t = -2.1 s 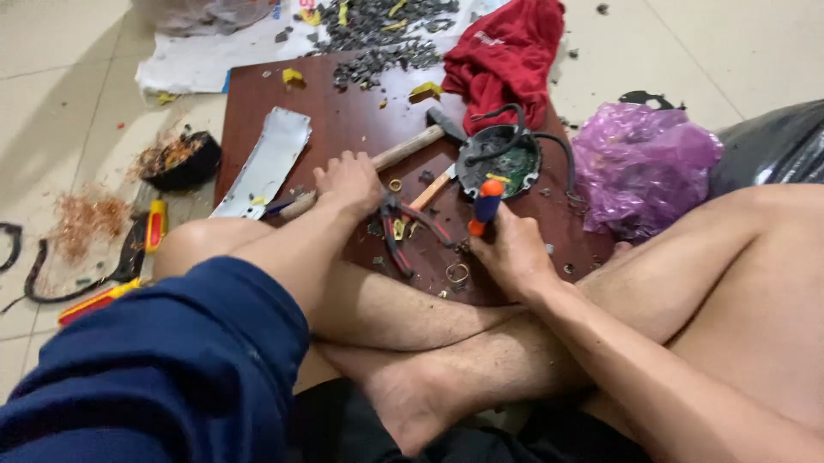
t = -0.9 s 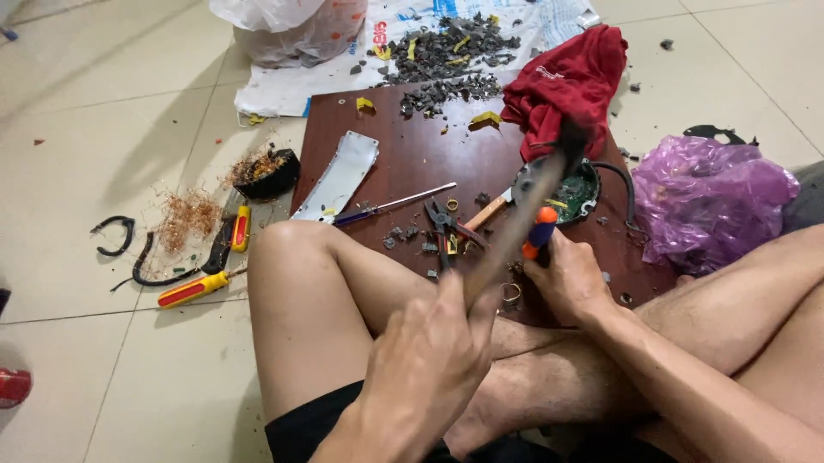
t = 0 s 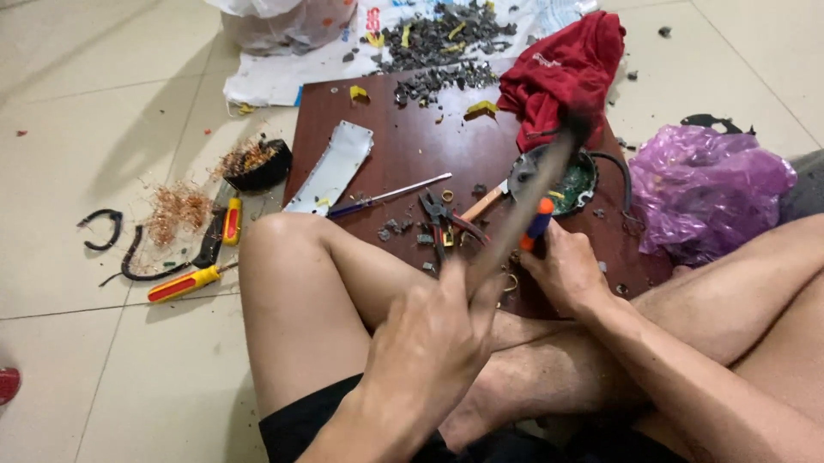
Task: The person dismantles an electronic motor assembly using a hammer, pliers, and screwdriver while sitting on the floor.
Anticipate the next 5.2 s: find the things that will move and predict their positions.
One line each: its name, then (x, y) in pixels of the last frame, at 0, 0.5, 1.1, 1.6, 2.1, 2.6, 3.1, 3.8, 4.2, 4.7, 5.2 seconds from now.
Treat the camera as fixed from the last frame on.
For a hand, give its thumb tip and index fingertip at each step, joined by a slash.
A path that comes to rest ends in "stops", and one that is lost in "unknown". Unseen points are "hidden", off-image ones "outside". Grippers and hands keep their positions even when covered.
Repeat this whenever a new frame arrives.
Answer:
wooden-handled hammer: (515, 225) (483, 195) (459, 168) (439, 180) stops
blue and orange screwdriver: (534, 229) (529, 229) (530, 229) (505, 241) (494, 241) (512, 252) (499, 251) (511, 241) (512, 251) (513, 263) (514, 276)
small yellow-taped coil component: hidden hidden hidden hidden (549, 235) (565, 234) (549, 238) (560, 228) (522, 239) (507, 244) (502, 250)
left hand: (497, 283)/(459, 300) (474, 244)/(452, 266) (446, 194)/(431, 192) (514, 232)/(503, 250) (472, 223)/(488, 242) (483, 236)/(503, 253) (519, 249)/(501, 269) (517, 238)/(507, 263) (521, 255)/(512, 240) (504, 256)/(506, 250) (498, 256)/(501, 241)
right hand: (529, 260)/(536, 236) (519, 253)/(533, 241) (517, 253)/(529, 241) (530, 252)/(537, 223) (560, 206)/(537, 238) (564, 220)/(562, 239) (555, 213)/(537, 250) (576, 213)/(559, 228) (533, 229)/(521, 233) (507, 234)/(509, 242) (510, 257)/(504, 240)

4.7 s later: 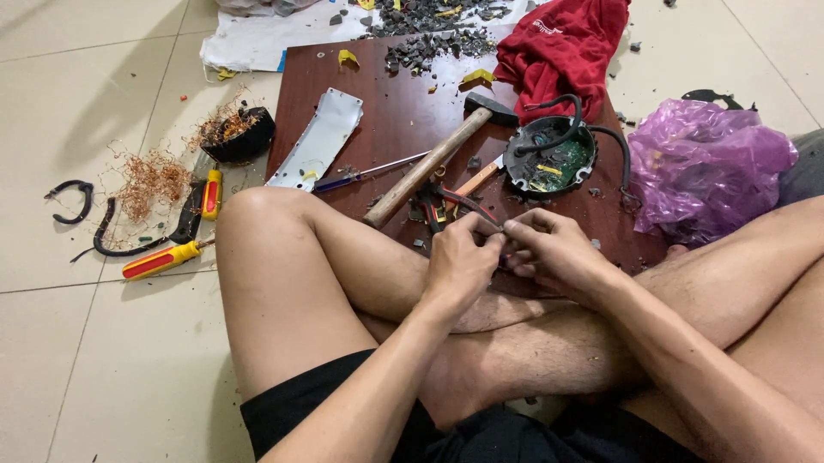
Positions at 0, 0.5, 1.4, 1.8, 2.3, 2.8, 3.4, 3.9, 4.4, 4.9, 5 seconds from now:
left hand: (500, 243)/(502, 236) (494, 243)/(497, 227) (489, 241)/(487, 230) (493, 248)/(491, 230) (490, 232)/(479, 214) (485, 223)/(483, 217) (492, 233)/(484, 220) (488, 228)/(481, 220) (492, 236)/(485, 223) (486, 231)/(483, 215) (484, 231)/(481, 214)
right hand: (503, 220)/(506, 228) (506, 244)/(500, 226) (503, 240)/(499, 229) (513, 226)/(507, 224) (504, 229)/(500, 216) (503, 235)/(499, 221) (504, 238)/(500, 235) (504, 238)/(501, 231) (501, 242)/(507, 244) (509, 235)/(508, 239) (504, 234)/(505, 235)

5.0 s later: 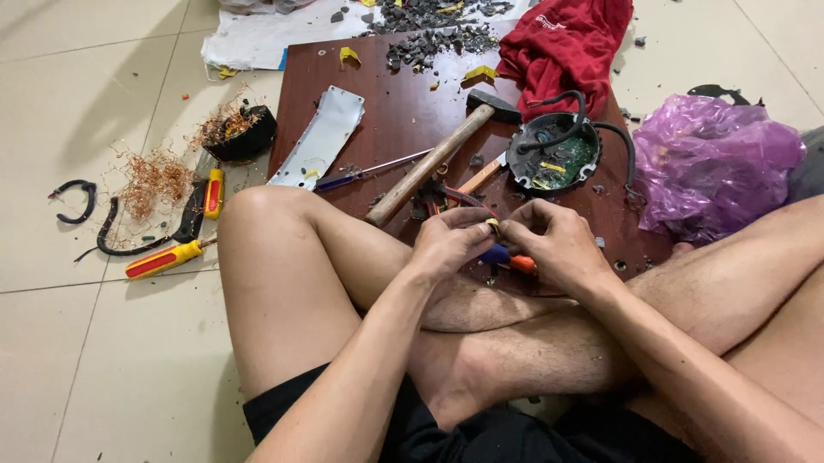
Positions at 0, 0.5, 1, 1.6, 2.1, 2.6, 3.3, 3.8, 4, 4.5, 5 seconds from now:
small yellow-taped coil component: (496, 226) (500, 224) (496, 226) (498, 230) (493, 229) (499, 221) (499, 224) (498, 221) (498, 220) (544, 210) (545, 222)
left hand: (487, 229)/(484, 212) (495, 228)/(487, 217) (488, 226)/(489, 217) (503, 238)/(491, 229) (480, 222)/(480, 222) (483, 215)/(496, 232) (485, 219)/(494, 236) (486, 213)/(496, 236) (488, 213)/(497, 236) (486, 219)/(494, 231) (498, 273)/(505, 257)
right hand: (507, 231)/(508, 233) (504, 233)/(503, 223) (506, 231)/(505, 222) (509, 233)/(504, 231) (506, 239)/(503, 221) (510, 229)/(505, 218) (506, 237)/(501, 214) (512, 223)/(503, 224) (510, 219)/(502, 220) (550, 207)/(541, 213) (542, 223)/(540, 221)

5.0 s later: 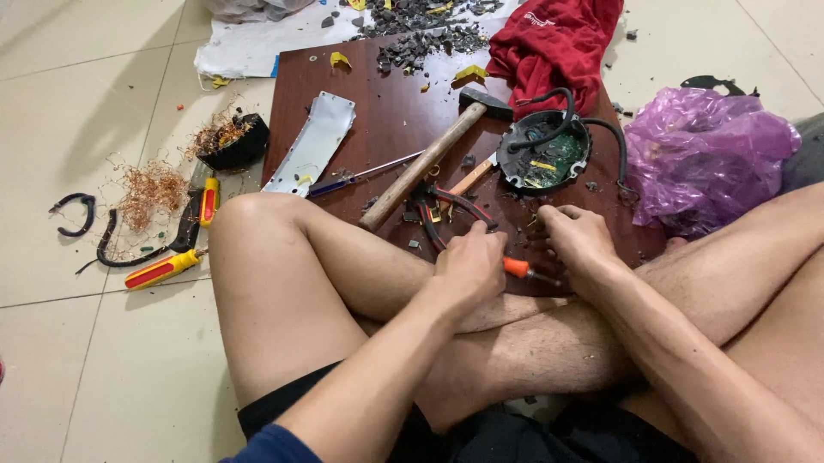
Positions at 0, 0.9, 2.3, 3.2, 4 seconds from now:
wooden-handled knife: (480, 171) (465, 188) (514, 219) stops
small yellow-taped coil component: (538, 219) (544, 212) (509, 220) stops
left hand: (493, 270)/(500, 255) (475, 188)/(457, 187) (509, 235)/(509, 212) (506, 237)/(509, 213) (500, 231)/(502, 208)
right hand: (535, 219)/(534, 218) (543, 209)/(536, 209) (517, 221)/(515, 216) stops

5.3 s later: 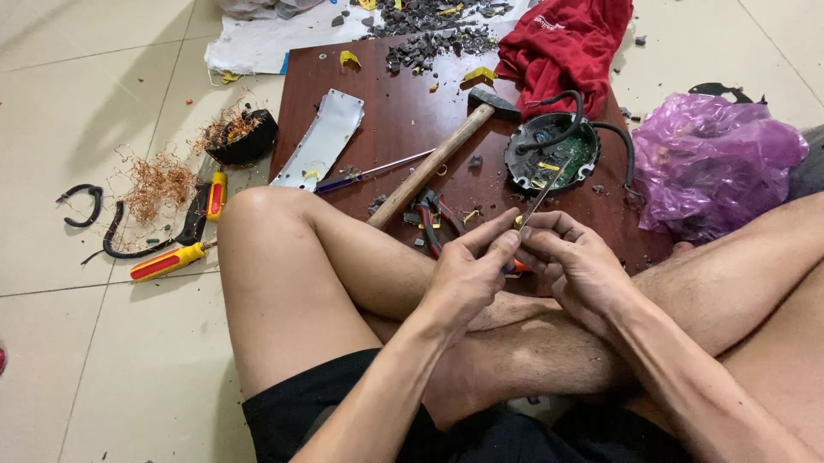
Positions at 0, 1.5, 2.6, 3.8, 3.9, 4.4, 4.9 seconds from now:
wooden-handled knife: (524, 221) (492, 214) (475, 220) (528, 226) (529, 226) (514, 222) (465, 203)
left hand: (513, 235)/(511, 209) (500, 216)/(501, 206) (498, 240)/(501, 235) (515, 241)/(519, 221) (514, 241)/(518, 220) (509, 232)/(514, 227) (469, 224)/(460, 213)
right hand: (520, 234)/(526, 220) (525, 233)/(517, 218) (545, 220)/(535, 219) (546, 219)/(541, 213) (544, 220)/(539, 213) (531, 216)/(526, 213) (536, 228)/(536, 220)

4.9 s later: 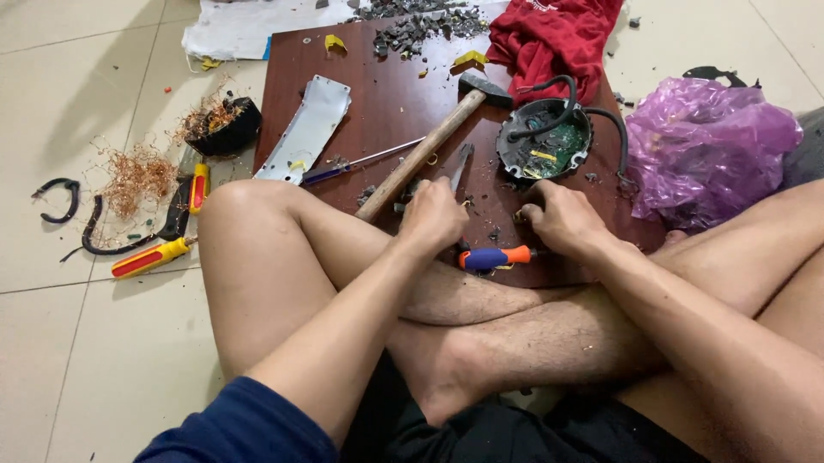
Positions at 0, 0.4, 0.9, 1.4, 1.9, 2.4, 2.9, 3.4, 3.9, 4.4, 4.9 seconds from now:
wooden-handled hammer: (426, 148) (426, 148) (426, 148) (426, 148) (426, 148) (426, 148) (436, 143) (450, 132) (484, 195) (490, 195) (463, 200)
blue and orange screwdriver: (500, 257) (504, 261) (559, 182) (569, 158) (563, 166) (545, 179) (543, 180) (542, 182) (529, 191) (527, 196) (538, 186)
wooden-handled knife: (453, 186) (466, 174) (477, 188) stops
left hand: (458, 209)/(449, 197) (476, 204)/(476, 185) (482, 180)/(487, 178) (515, 227)/(520, 218) (513, 224)/(521, 215) (509, 223)/(517, 220) (430, 155)/(410, 161) (478, 188)/(463, 185) (468, 254)/(453, 273) (481, 242)/(467, 260) (463, 239)/(448, 266)
right hand: (526, 211)/(526, 203) (537, 267)/(526, 252) (571, 226)/(573, 205) (530, 201)/(543, 191) (528, 208)/(535, 196) (525, 215)/(532, 202) (523, 215)/(534, 204) (526, 217)/(536, 202) (527, 220)/(534, 202) (529, 227)/(533, 211) (532, 213)/(542, 208)

